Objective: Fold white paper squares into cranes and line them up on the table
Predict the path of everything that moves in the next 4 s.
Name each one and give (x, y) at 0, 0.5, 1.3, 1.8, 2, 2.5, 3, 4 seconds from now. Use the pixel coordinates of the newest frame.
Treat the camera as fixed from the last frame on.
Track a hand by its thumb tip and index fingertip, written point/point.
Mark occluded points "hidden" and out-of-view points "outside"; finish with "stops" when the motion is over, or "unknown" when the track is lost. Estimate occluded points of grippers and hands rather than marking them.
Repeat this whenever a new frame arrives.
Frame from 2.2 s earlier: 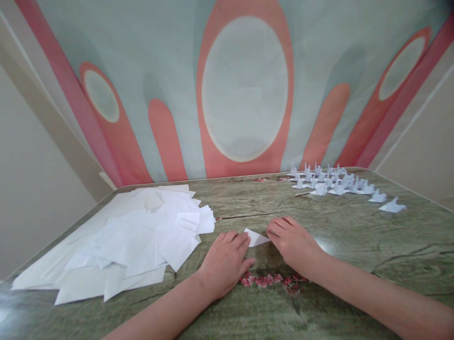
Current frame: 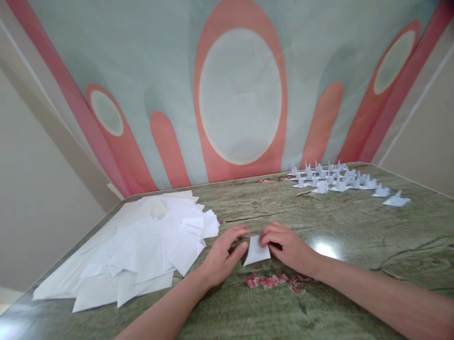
folded white paper: (257, 251) (267, 260) (257, 249) (258, 243) (255, 242) (254, 241) (253, 241) (253, 244)
left hand: (245, 246)/(251, 233) (250, 261)/(264, 248) (248, 258)/(255, 251) (248, 245)/(247, 256) (246, 245)/(245, 239) (275, 284)/(265, 249) (275, 289)/(266, 250) (245, 252)/(248, 252)
right hand: (269, 244)/(262, 250) (267, 248)/(259, 251) (272, 252)/(265, 256) (265, 238)/(269, 247) (263, 236)/(267, 242) (259, 236)/(265, 240) (261, 236)/(263, 237) (262, 251)/(258, 241)

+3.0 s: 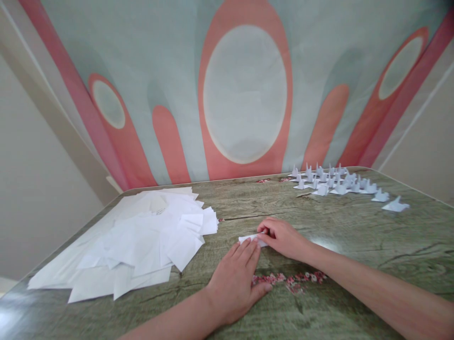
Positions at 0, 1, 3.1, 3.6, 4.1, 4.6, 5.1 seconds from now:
left hand: (272, 287)/(264, 249) (243, 250)/(246, 250) (244, 253)/(243, 251) (243, 257)/(249, 247) (242, 255)/(244, 253) stops
right hand: (260, 235)/(261, 236) (260, 250)/(256, 240) unknown

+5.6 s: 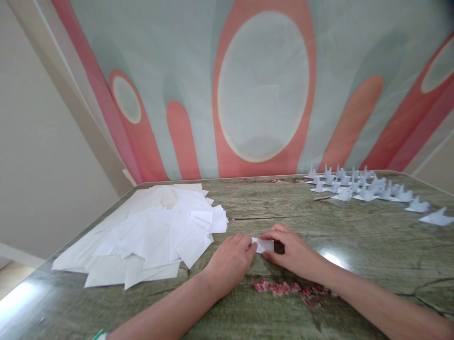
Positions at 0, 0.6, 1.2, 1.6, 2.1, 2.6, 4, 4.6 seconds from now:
left hand: (250, 255)/(256, 248) (251, 255)/(254, 252) (251, 255)/(254, 251) (251, 255)/(259, 250) (265, 249)/(267, 248) (264, 243)/(260, 249) (264, 243)/(261, 246) (266, 242)/(265, 243)
right hand: (266, 254)/(260, 243) (267, 254)/(262, 244) (266, 254)/(263, 245) (269, 256)/(263, 245) (265, 243)/(263, 243) (265, 241)/(265, 250) (264, 244)/(265, 255) (266, 242)/(267, 251)

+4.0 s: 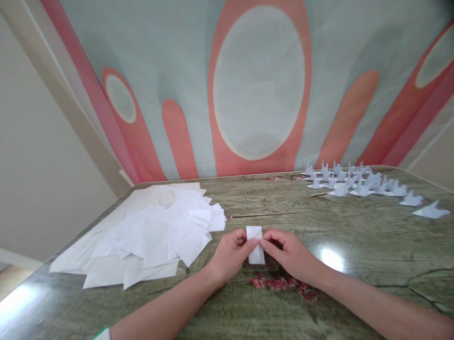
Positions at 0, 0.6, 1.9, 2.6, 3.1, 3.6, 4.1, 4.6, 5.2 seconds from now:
folded white paper: (255, 245) (258, 243) (270, 223) (271, 226) (273, 222) (274, 217) (272, 215) (275, 213) (269, 224)
left hand: (261, 240)/(259, 243) (263, 239)/(263, 240) (266, 220)/(264, 226) (263, 214)/(261, 221) (272, 223)/(267, 234) (272, 226)/(271, 232) (272, 222)/(268, 235) (274, 226)/(270, 236) (266, 225)/(260, 210)
right hand: (261, 241)/(262, 252) (263, 239)/(265, 248) (274, 218)/(274, 224) (273, 219)/(275, 226) (276, 215)/(277, 223) (277, 211)/(277, 218) (277, 211)/(278, 219) (279, 209)/(278, 216) (273, 218)/(275, 225)

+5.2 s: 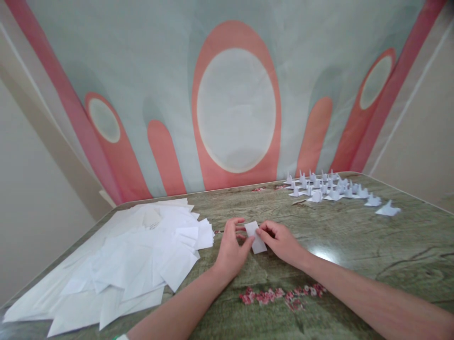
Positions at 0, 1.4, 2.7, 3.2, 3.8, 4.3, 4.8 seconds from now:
left hand: (252, 238)/(246, 223) (246, 228)/(242, 224) (248, 244)/(250, 226) (260, 262)/(259, 252) (252, 258)/(253, 259) (254, 248)/(253, 251) (248, 237)/(251, 238)
right hand: (258, 230)/(261, 237) (259, 232)/(260, 239) (266, 236)/(257, 237) (268, 237)/(259, 239) (271, 245)/(262, 248) (268, 258)/(263, 250) (264, 235)/(268, 241)

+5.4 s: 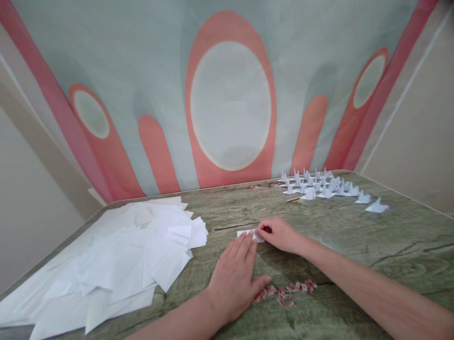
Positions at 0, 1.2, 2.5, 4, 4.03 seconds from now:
right hand: (258, 231)/(260, 238) (257, 232)/(254, 234) (259, 231)/(259, 236) (272, 231)/(258, 235) (271, 232)/(258, 238)

